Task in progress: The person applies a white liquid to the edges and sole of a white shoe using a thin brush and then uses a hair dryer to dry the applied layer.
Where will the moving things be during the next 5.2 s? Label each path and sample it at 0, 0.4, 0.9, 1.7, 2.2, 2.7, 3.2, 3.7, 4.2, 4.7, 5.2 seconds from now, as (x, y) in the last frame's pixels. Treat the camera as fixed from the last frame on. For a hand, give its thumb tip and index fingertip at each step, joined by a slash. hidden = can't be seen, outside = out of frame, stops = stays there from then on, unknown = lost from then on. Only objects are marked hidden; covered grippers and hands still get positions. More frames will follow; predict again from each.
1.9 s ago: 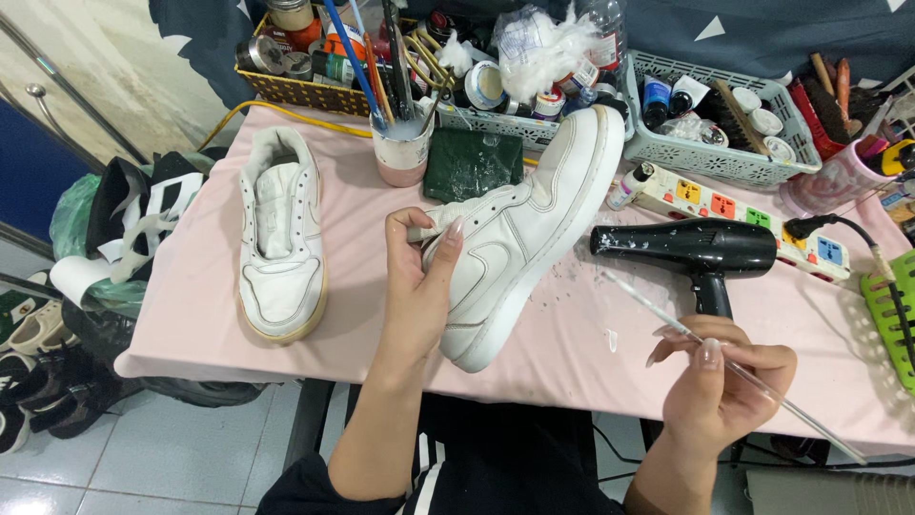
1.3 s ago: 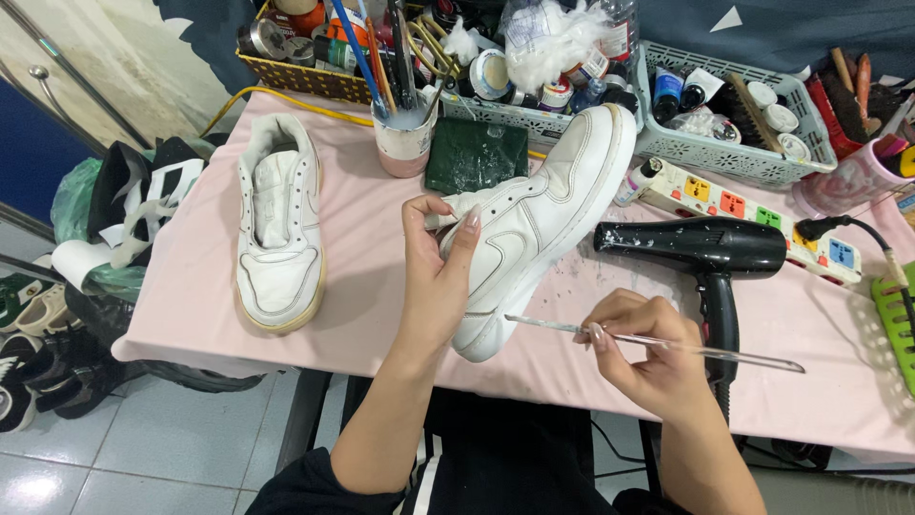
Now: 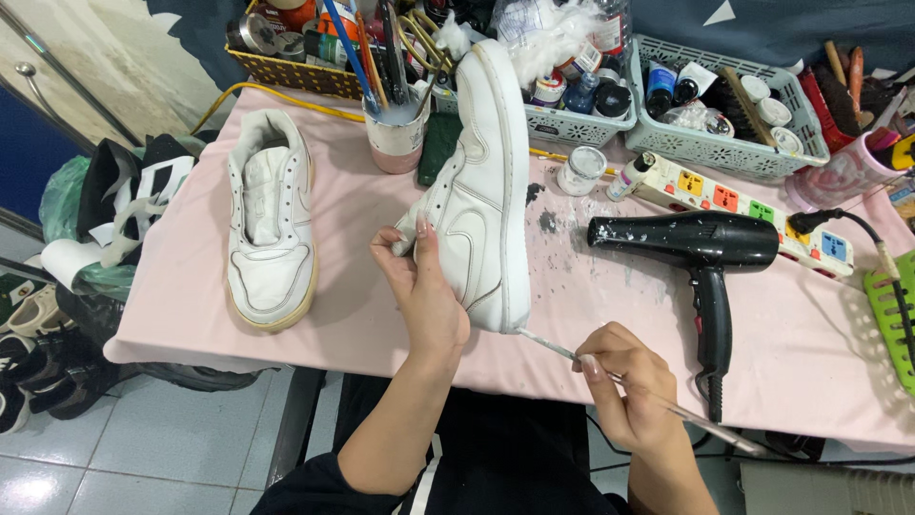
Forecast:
white sneaker: (483, 197) (483, 198) (486, 196) (485, 197) (485, 206) (486, 206) (481, 207) (506, 208) (516, 232) stops
thin clear-handled paintbrush: (639, 391) (614, 339) (629, 351) (617, 339) (614, 348) (636, 141) (638, 136) (749, 264) (659, 322) (634, 365) (587, 404)
left hand: (420, 230)/(407, 234) (421, 230)/(408, 235) (424, 229)/(408, 232) (425, 228)/(410, 233) (426, 225)/(409, 230) (426, 220)/(409, 223) (425, 218)/(409, 221) (441, 209)/(421, 209) (457, 208)/(436, 203) (456, 214)/(436, 207) (455, 217)/(436, 210)
right hand: (583, 350)/(596, 357) (572, 302)/(589, 304) (578, 315)/(593, 321) (572, 301)/(585, 303) (567, 313)/(583, 316) (614, 144)/(628, 147) (616, 129)/(629, 133) (689, 245)/(704, 252) (597, 295)/(616, 295) (570, 345)/(587, 342) (546, 364)/(572, 365)

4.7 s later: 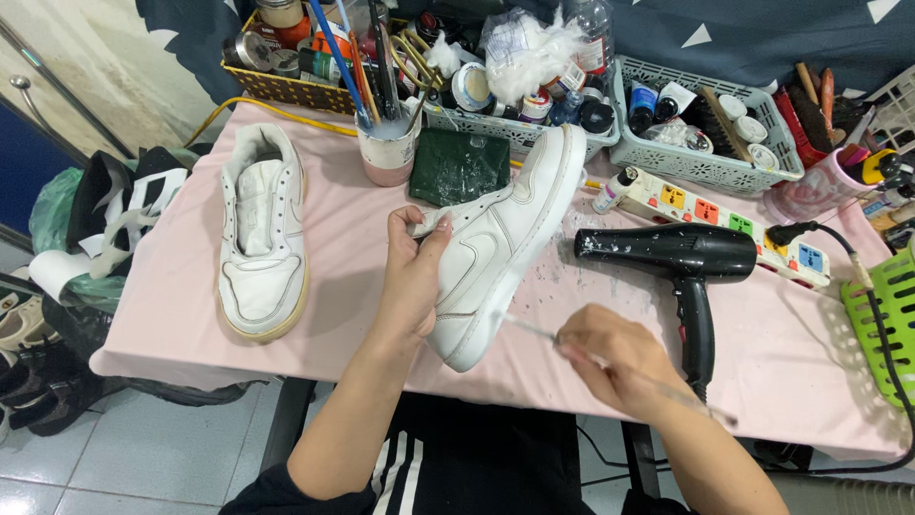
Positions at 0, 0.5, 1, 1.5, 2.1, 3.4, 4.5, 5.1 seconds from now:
white sneaker: (500, 243) (502, 244) (503, 243) (506, 249) (492, 249) (472, 229) (454, 224) (453, 222)
thin clear-handled paintbrush: (615, 368) (571, 407) (595, 402) (643, 337) (726, 352) (607, 178) (605, 199) (548, 279)
left hand: (446, 223)/(427, 217) (445, 226)/(427, 219) (445, 226)/(425, 219) (446, 230)/(427, 223) (439, 226)/(424, 215) (428, 194)/(409, 189) (433, 181)/(424, 175) (430, 181)/(422, 172)
right hand: (554, 350)/(570, 346) (532, 368)/(556, 369) (539, 375)/(558, 370) (597, 292)/(624, 296) (672, 310)/(679, 317) (588, 169)/(602, 170) (579, 197)/(585, 201) (520, 262)/(535, 255)

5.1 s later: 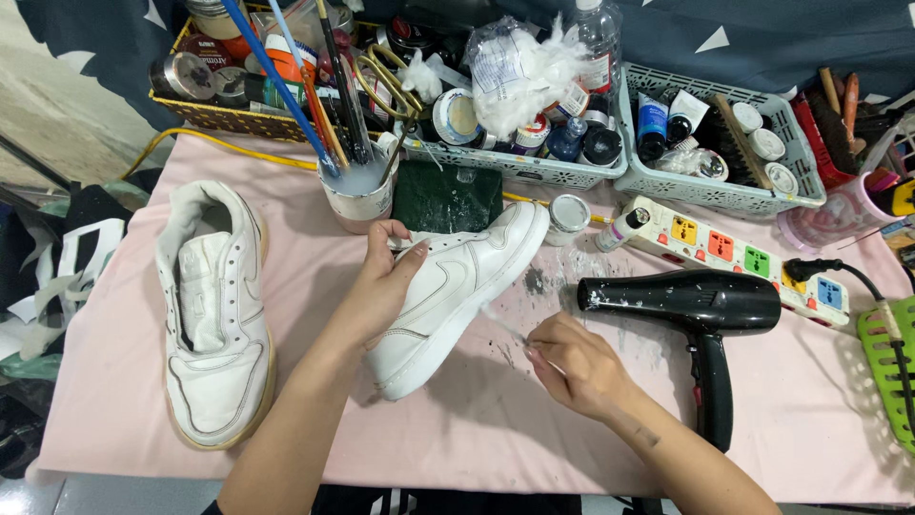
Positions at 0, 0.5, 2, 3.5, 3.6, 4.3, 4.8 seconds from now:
thin clear-handled paintbrush: (568, 375) (573, 369) (623, 313) (662, 236) (663, 255) (643, 300) (649, 284)
right hand: (533, 347)/(551, 347) (539, 337)/(555, 344) (590, 279)/(602, 286) (643, 206)/(653, 221) (643, 241)/(654, 258) (612, 269)/(626, 288) (620, 262)/(631, 277)

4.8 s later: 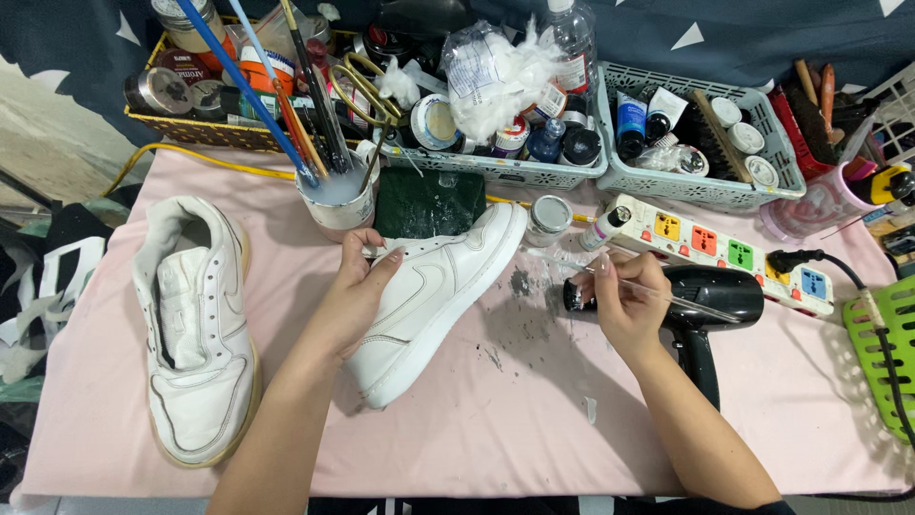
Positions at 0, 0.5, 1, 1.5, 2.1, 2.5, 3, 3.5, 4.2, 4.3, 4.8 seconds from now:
white sneaker: (433, 299) (433, 299) (439, 325) (459, 356) stops
thin clear-handled paintbrush: (632, 285) (635, 281) (750, 400) (725, 498) (656, 491) (661, 512) (682, 496) (677, 488) (670, 485) (679, 498) (692, 460)
left hand: (396, 254)/(384, 244) (395, 254)/(385, 244) (403, 274)/(391, 258) (456, 301)/(448, 284) (453, 301)/(443, 289) stops
right hand: (602, 263)/(614, 278) (610, 256)/(619, 271) (763, 391)/(746, 389) (711, 474)/(719, 475) (634, 462)/(650, 471) (630, 469)/(646, 480) (649, 454)/(661, 466) (644, 452)/(657, 464) (637, 449)/(650, 464) (637, 449)/(649, 466) (664, 427)/(674, 438)

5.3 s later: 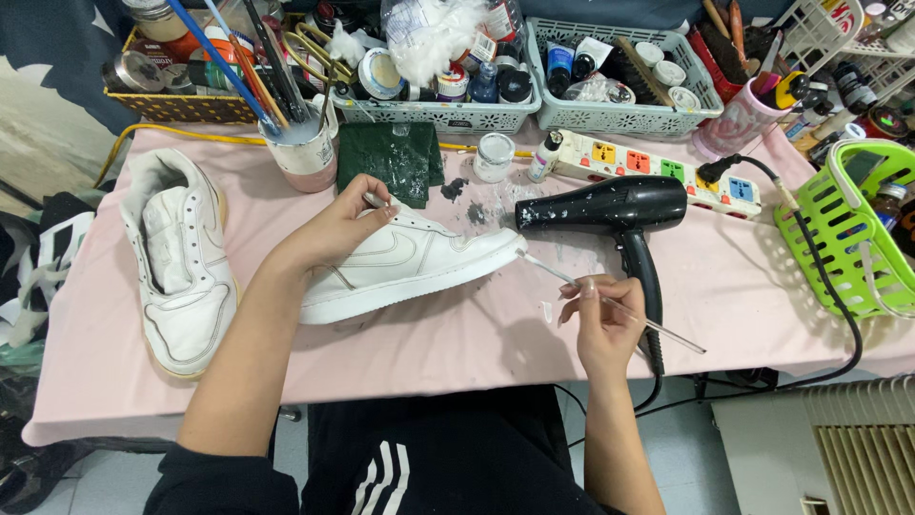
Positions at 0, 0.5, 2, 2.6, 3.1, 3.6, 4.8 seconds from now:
white sneaker: (405, 263) (404, 263) (377, 247) (388, 260) (380, 266) stops
black hair dryer: (616, 206) (616, 206) (616, 206) (614, 204) (723, 197) (719, 261) (724, 284)
left hand: (397, 209)/(388, 206) (395, 209)/(388, 207) (311, 252)/(278, 245) (326, 261)/(285, 248) (322, 255)/(282, 242) stops
right hand: (592, 283)/(600, 293) (589, 282)/(600, 289) (501, 217)/(506, 199) (621, 261)/(637, 263) (687, 270)/(738, 241) (677, 283)/(789, 261) (747, 322)/(761, 250)

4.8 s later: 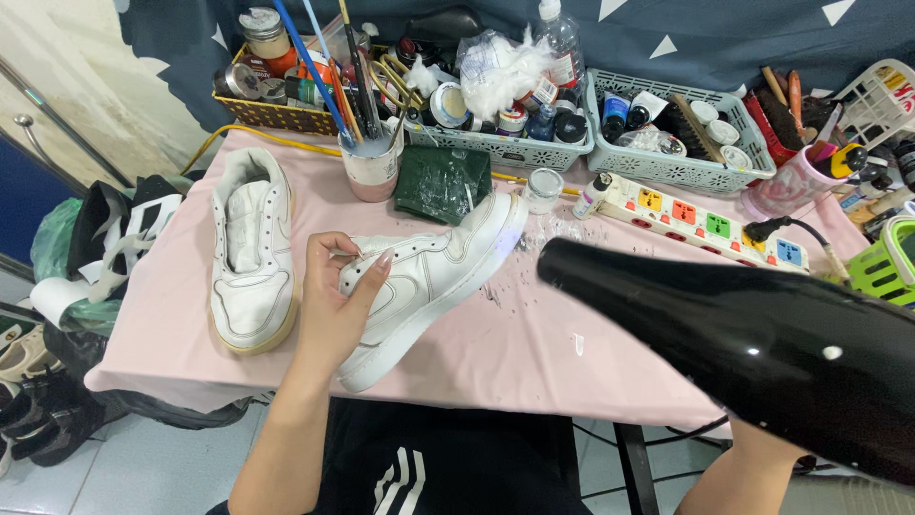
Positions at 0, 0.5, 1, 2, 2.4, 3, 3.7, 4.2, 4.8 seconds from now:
white sneaker: (432, 282) (432, 283) (432, 282) (432, 283) (438, 283) (452, 278) (452, 277) (452, 264) (462, 263)
black hair dryer: (765, 351) (771, 344) (767, 342) (765, 350) (768, 345) (763, 326) (749, 270) (723, 329) (715, 358)
left hand: (385, 263)/(356, 248) (383, 262)/(356, 247) (385, 263)/(355, 249) (384, 259)/(358, 247) (391, 261)/(365, 250) (406, 259)/(379, 244) (403, 256)/(377, 244) (409, 242)/(392, 234) (415, 245)/(401, 236)
right hand: (787, 391)/(806, 322) (853, 395)/(827, 321) (853, 394)/(817, 315) (838, 395)/(822, 328) (744, 355)/(845, 320) (742, 339)/(859, 349) (726, 313)/(762, 312) (717, 349)/(805, 325) (788, 368)/(772, 328)

